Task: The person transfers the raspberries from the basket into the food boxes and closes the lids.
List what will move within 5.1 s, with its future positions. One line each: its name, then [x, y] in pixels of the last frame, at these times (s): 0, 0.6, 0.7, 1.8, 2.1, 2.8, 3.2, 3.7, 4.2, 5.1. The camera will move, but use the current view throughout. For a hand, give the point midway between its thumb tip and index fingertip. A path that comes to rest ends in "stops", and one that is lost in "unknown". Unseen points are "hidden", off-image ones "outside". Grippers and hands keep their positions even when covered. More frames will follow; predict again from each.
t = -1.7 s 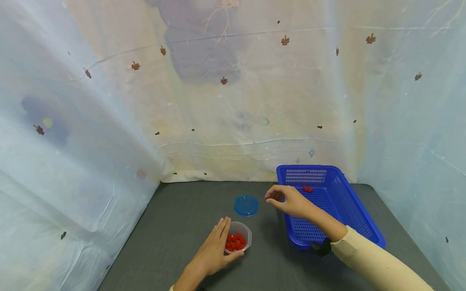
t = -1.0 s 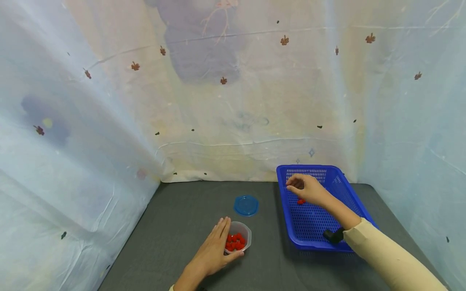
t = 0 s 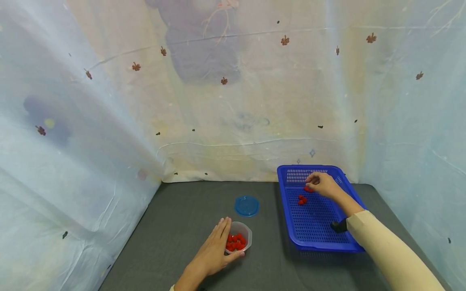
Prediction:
red raspberry: [311, 191] [311, 191] [311, 191] [311, 191] [311, 191] [314, 192] [315, 192] [311, 185] [303, 182] [283, 183]
right hand: [305, 185] [310, 188] [311, 188] [312, 192] [312, 193] [313, 196] [314, 195] [309, 189] [301, 187] [281, 186]

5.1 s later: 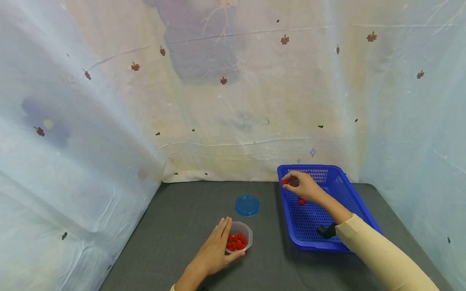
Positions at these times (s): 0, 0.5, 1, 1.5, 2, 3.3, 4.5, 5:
red raspberry: [283, 183] [273, 188] [261, 197] [249, 213] [241, 224] hidden hidden hidden
right hand: [281, 186] [270, 192] [258, 202] [246, 217] [238, 228] [260, 201] [292, 181] [303, 183]

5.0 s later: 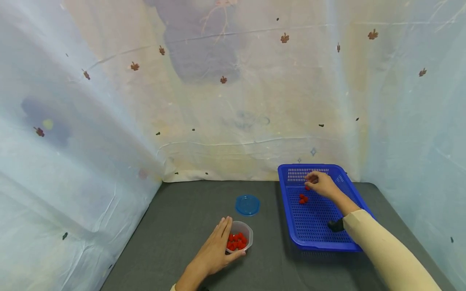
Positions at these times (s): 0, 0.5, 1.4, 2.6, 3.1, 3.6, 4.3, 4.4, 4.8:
red raspberry: [307, 188] [307, 188] [308, 187] [311, 191] [309, 189] [305, 184] [295, 181] [292, 180] [285, 181]
right hand: [303, 182] [307, 185] [307, 189] [309, 194] [307, 192] [303, 188] [293, 183] [290, 183] [284, 183]

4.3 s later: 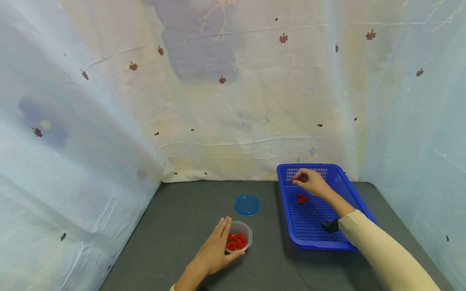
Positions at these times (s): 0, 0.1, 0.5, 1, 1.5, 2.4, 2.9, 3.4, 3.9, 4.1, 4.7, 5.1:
red raspberry: [294, 180] [291, 180] [285, 181] [274, 186] [263, 196] [245, 218] hidden hidden hidden hidden hidden hidden
right hand: [292, 183] [289, 182] [283, 183] [272, 189] [261, 199] [242, 222] [236, 229] [244, 211] [261, 197] [268, 193] [283, 184] [294, 182]

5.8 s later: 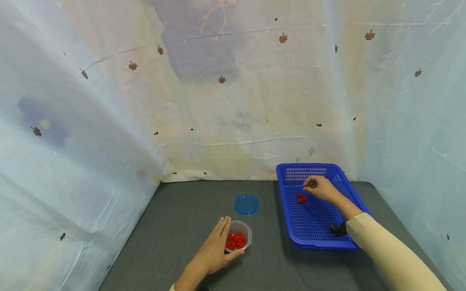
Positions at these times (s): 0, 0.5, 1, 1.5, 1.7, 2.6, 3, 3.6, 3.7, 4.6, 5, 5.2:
red raspberry: [304, 199] [304, 199] [304, 199] [304, 197] [304, 198] [301, 188] [295, 184] [282, 186] [280, 187] [257, 204] [249, 215] [245, 221]
right hand: [302, 190] [304, 196] [304, 199] [304, 199] [306, 199] [300, 187] [294, 185] [281, 186] [280, 187] [256, 204] [247, 216] [243, 222]

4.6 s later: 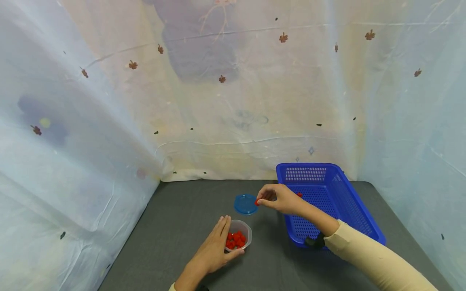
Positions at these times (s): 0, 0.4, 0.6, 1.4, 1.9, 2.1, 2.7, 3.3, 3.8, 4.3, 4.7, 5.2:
red raspberry: [257, 203] [249, 214] [245, 220] hidden hidden hidden hidden hidden hidden hidden hidden hidden
right hand: [255, 203] [247, 215] [243, 221] [241, 220] [258, 204] [266, 199] [284, 189] [293, 192] [297, 195] [299, 198] [299, 202] [299, 202]

